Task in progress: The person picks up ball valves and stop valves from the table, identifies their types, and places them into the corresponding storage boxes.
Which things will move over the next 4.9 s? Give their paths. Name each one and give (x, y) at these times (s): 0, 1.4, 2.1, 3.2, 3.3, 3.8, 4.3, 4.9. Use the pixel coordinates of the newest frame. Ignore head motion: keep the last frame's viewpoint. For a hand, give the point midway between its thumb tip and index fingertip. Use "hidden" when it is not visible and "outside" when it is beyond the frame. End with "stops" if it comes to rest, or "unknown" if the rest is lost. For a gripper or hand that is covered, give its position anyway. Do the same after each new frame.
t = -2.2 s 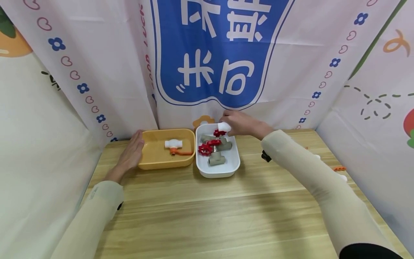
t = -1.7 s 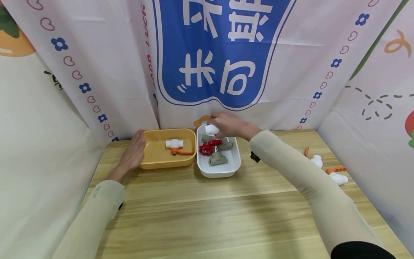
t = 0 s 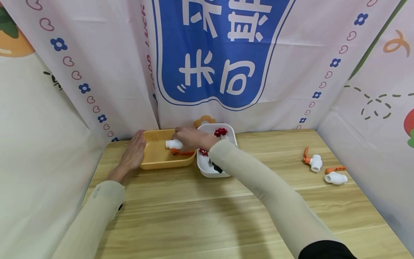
white ball valve with orange handle: (177, 145) (169, 155) stops
right hand: (170, 147) (163, 151) (166, 146) (174, 145) (175, 145) (182, 143) (188, 142) (203, 144)

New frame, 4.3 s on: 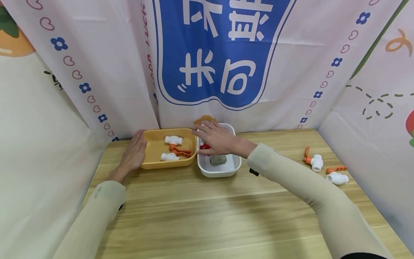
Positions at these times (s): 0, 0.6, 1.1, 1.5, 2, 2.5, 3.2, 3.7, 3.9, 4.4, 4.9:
right hand: (189, 142) (204, 144) (218, 144) (233, 143) (251, 142) (265, 144) (284, 151) (295, 158) (297, 160) (302, 164) (303, 163)

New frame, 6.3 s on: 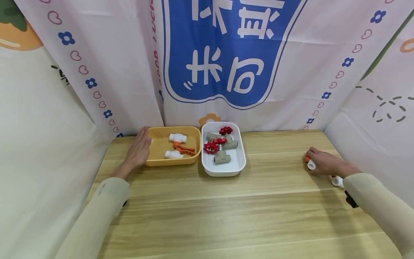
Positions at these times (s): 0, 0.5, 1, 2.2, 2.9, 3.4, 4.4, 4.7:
white ball valve with orange handle: (311, 163) (310, 159) (310, 155) (298, 147) (283, 144) (271, 145) (246, 142) (238, 140)
right hand: (302, 165) (301, 161) (301, 157) (289, 147) (274, 144) (262, 145) (235, 141) (228, 141)

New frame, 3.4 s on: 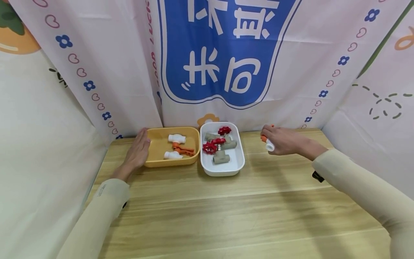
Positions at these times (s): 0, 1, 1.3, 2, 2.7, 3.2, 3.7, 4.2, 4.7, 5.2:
white ball valve with orange handle: (269, 144) (244, 141) (236, 140) (217, 138) (198, 135) (186, 137) (177, 141) (172, 141) (170, 140) (156, 148)
right hand: (260, 144) (234, 141) (227, 140) (208, 139) (190, 136) (179, 139) (170, 142) (166, 143) (165, 143) (158, 132)

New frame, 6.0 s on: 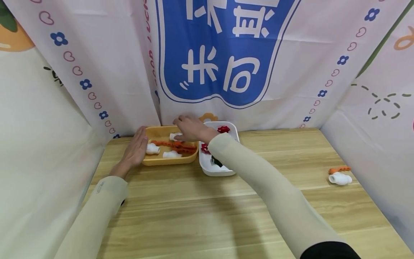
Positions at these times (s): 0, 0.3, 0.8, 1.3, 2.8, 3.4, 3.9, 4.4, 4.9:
right hand: (169, 131) (175, 133) (185, 132) (194, 132) (230, 140) (249, 145) (270, 145) (287, 149) (300, 155)

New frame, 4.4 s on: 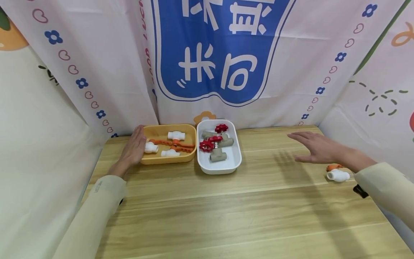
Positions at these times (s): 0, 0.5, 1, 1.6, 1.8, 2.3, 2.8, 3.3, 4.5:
white ball valve with orange handle: (338, 174) (338, 174) (338, 174) (333, 175) (333, 175) (332, 175) (331, 175) (329, 173) (328, 167)
right hand: (285, 147) (297, 153) (314, 166) (325, 173) (325, 175) (320, 175) (319, 175) (319, 175) (318, 171)

